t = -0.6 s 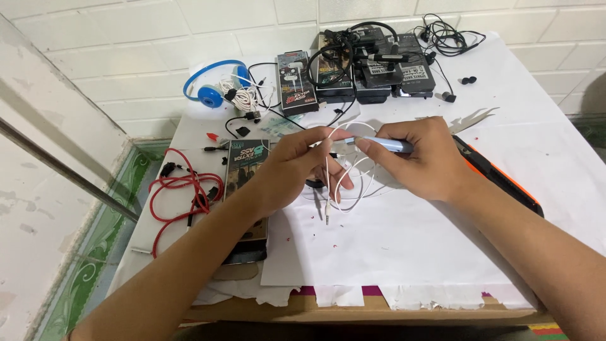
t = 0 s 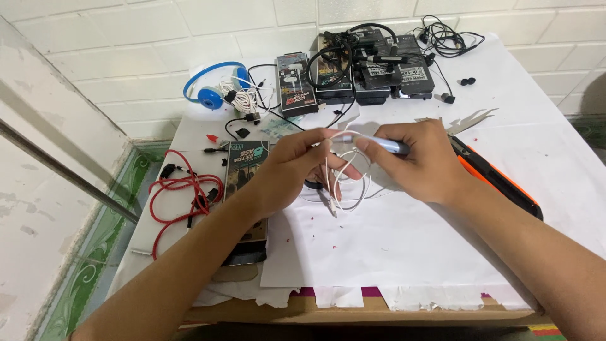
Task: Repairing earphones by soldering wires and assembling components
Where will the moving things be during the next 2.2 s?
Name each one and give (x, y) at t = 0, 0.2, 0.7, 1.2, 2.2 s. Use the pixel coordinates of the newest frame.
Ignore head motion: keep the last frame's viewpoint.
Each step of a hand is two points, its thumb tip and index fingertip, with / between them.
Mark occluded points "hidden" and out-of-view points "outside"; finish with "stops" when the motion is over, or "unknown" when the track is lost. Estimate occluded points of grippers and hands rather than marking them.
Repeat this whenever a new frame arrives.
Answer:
left hand: (322, 142)/(349, 132) (328, 149)/(355, 134) (337, 145)/(344, 156) (333, 155)/(349, 138) (334, 176)/(348, 124)
right hand: (363, 139)/(372, 162) (368, 129)/(376, 156) (360, 144)/(366, 165) (369, 137)/(356, 123) (372, 134)/(355, 119)

